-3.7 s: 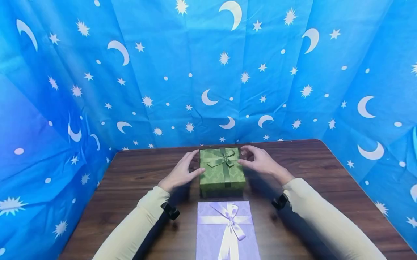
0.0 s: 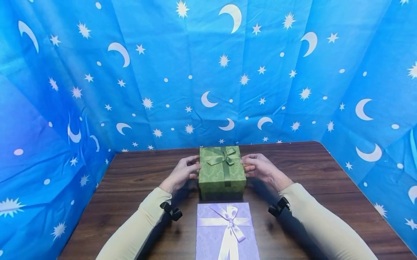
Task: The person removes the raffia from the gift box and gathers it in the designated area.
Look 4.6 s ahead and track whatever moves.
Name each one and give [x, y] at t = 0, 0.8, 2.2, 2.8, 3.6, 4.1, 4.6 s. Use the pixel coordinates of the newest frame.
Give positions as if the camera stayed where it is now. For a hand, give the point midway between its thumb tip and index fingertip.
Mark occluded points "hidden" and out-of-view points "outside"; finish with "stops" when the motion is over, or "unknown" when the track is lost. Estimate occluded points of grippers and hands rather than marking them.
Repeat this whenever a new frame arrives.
green gift box lid with bow: [222, 166] [221, 164] [221, 157] [220, 153] stops
left hand: [204, 161] [203, 158] [202, 154] [200, 151] [199, 154] stops
right hand: [243, 160] [244, 158] [245, 151] stops

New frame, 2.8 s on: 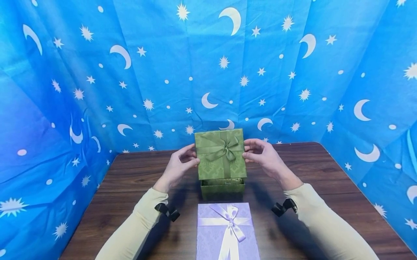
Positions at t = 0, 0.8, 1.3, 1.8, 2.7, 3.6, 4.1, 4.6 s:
left hand: [200, 152] [200, 154] [199, 153] [198, 156] [198, 158] [201, 162] stops
right hand: [246, 149] [245, 150] [245, 149] [245, 151] [249, 154] [248, 159] [248, 162] [252, 154]

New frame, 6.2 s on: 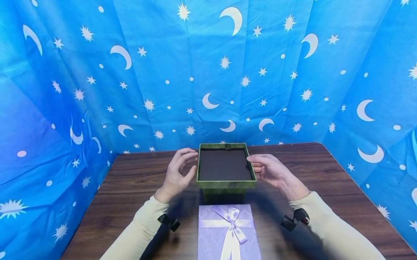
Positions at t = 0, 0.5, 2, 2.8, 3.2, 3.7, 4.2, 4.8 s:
green gift box lid with bow: [225, 165] [225, 166] [204, 162] [192, 164] [187, 165] [182, 165] [176, 166] [171, 169]
left hand: [200, 160] [202, 159] [186, 158] [175, 159] [170, 159] [166, 160] [160, 160] [155, 163]
right hand: [249, 160] [249, 160] [228, 155] [215, 158] [210, 159] [205, 158] [200, 159] [195, 162]

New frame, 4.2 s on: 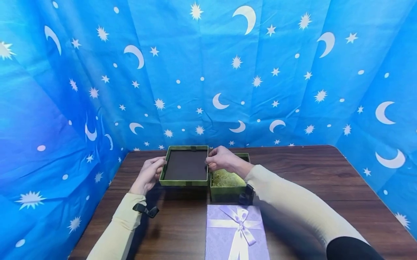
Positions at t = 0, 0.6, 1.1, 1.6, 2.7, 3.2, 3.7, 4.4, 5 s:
green gift box lid with bow: [186, 165] [180, 169] [177, 172] [176, 175] [173, 178] [174, 179] [175, 181] stops
left hand: [170, 159] [164, 162] [163, 166] [162, 169] [159, 172] [161, 173] [162, 176] [163, 178] [163, 179]
right hand: [210, 159] [204, 161] [202, 164] [200, 171] [197, 173] [198, 173] [198, 174] [197, 177] [197, 178]

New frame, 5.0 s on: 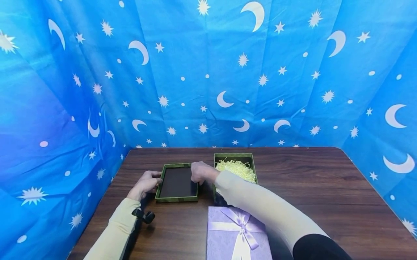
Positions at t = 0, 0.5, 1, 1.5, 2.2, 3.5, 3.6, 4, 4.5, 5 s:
bunch of yellow raffia: [236, 170] [236, 170] [236, 170] [236, 170] [236, 170] [236, 170] [236, 170] [229, 179] stops
left hand: [165, 177] [166, 175] [169, 169] [182, 165] [196, 163] [216, 166] [216, 167] [219, 169] stops
right hand: [200, 177] [198, 175] [196, 162] [203, 158] [222, 161] [227, 177] stops

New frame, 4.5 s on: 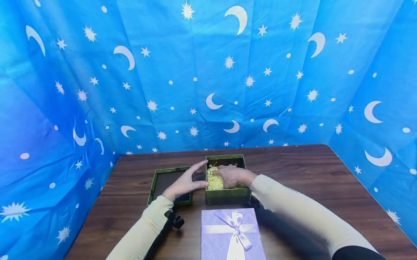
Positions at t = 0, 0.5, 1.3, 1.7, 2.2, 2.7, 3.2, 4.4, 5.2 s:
bunch of yellow raffia: [219, 180] [219, 180] [219, 180] [219, 180] [220, 182] [218, 181] [227, 179] [237, 171] [258, 168]
right hand: [221, 181] [220, 180] [220, 181] [220, 180] [220, 176] [222, 172] [226, 166] [237, 153] [259, 151]

